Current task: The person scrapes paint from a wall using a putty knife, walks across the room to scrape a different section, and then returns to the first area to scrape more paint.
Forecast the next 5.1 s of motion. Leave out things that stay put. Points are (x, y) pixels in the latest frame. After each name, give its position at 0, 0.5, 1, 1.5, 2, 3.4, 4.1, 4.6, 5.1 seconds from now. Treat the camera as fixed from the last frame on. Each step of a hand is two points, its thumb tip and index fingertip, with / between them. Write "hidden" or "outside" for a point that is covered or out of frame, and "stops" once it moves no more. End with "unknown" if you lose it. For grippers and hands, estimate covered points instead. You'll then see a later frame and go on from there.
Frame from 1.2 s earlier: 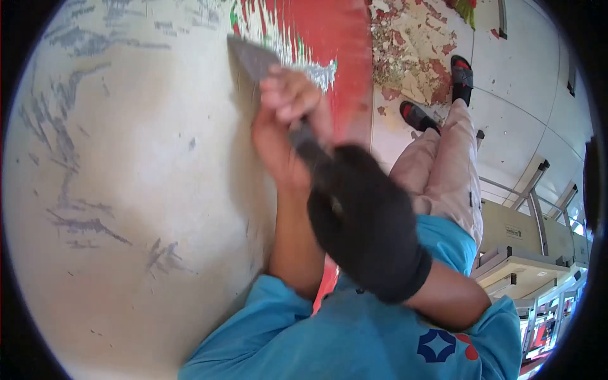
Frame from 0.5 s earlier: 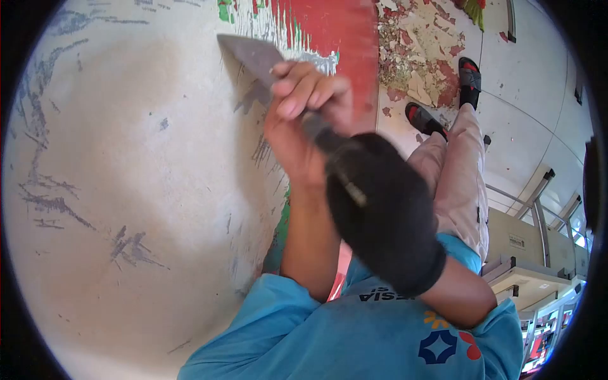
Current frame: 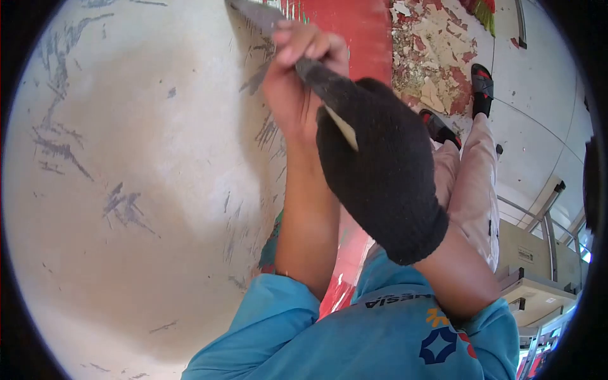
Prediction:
metal putty knife: (267, 19) (258, 33) (257, 26) (273, 44) (291, 69) (316, 65) (311, 63) (313, 38) (298, 63)
left hand: (285, 37)/(274, 27) (273, 49)/(269, 41) (273, 49)/(261, 38) (284, 61)/(278, 53) (306, 78)/(299, 73) (330, 83)/(329, 82) (317, 71)/(314, 80) (313, 60)/(313, 53) (295, 82)/(296, 75)
right hand: (331, 116)/(321, 88) (326, 136)/(310, 91) (337, 116)/(311, 63) (345, 154)/(327, 107) (354, 166)/(345, 131) (355, 142)/(353, 119) (347, 142)/(344, 108) (353, 119)/(345, 86) (338, 126)/(335, 92)

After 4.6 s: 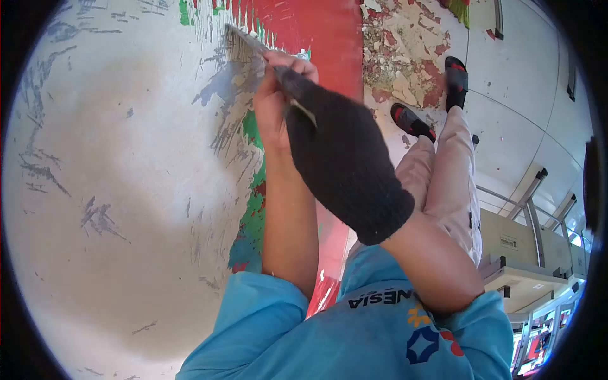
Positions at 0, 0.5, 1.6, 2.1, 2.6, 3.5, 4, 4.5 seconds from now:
metal putty knife: (257, 46) (247, 70) (244, 58) (246, 37) (241, 44) (200, 50) (197, 54) (240, 66)
left hand: (261, 66)/(261, 59) (250, 87)/(251, 80) (256, 69)/(255, 62) (250, 60)/(254, 49) (245, 69)/(250, 57) (225, 66)/(220, 60) (216, 59)/(211, 56) (256, 66)/(252, 67)
right hand: (293, 121)/(287, 90) (279, 129)/(277, 96) (286, 109)/(272, 73) (274, 99)/(263, 68) (278, 114)/(272, 90) (243, 153)/(236, 121) (251, 124)/(250, 103) (289, 118)/(280, 104)

